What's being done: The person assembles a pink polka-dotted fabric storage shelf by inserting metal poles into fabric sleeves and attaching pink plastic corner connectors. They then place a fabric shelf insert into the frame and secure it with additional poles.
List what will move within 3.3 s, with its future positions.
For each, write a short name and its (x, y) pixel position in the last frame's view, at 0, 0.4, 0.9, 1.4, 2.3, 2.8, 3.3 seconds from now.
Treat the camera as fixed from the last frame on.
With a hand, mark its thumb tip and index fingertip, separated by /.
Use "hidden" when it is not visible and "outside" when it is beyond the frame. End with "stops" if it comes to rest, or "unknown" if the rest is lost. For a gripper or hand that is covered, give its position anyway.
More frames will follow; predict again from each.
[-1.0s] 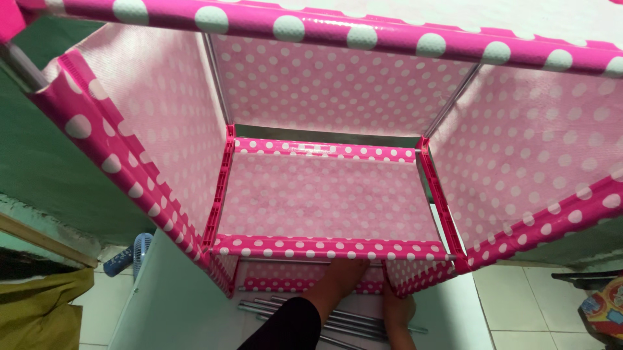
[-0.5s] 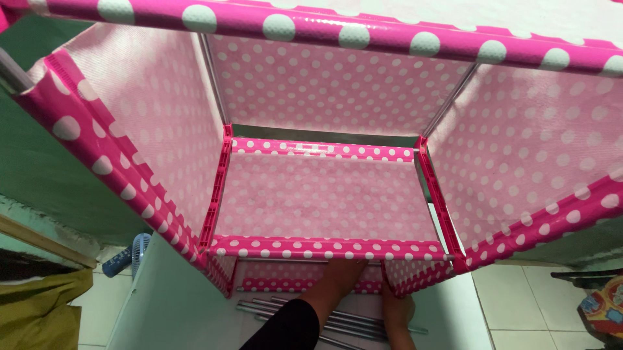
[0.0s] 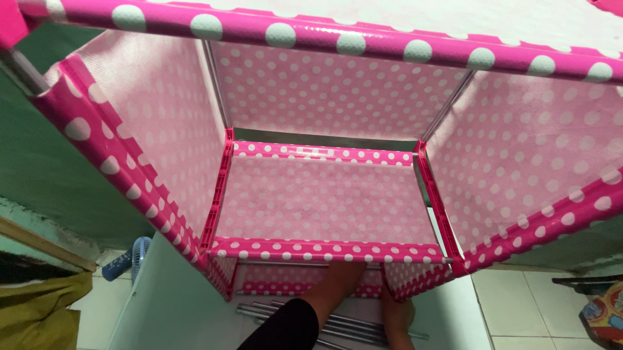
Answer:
silver metal pole: hidden hidden hidden hidden (314, 279) (322, 265) (316, 265)
left hand: (360, 276)/(363, 264) (363, 279)/(368, 266) (366, 280)/(372, 266) (294, 324)/(308, 302) (268, 307)/(265, 281) (271, 276)/(261, 259) (259, 266)/(254, 256)
right hand: (382, 282)/(393, 283) (379, 281)/(390, 282) (379, 281)/(389, 285) (395, 306)/(416, 298) (323, 290)/(323, 278) (313, 253)/(312, 247) (317, 241)/(317, 234)

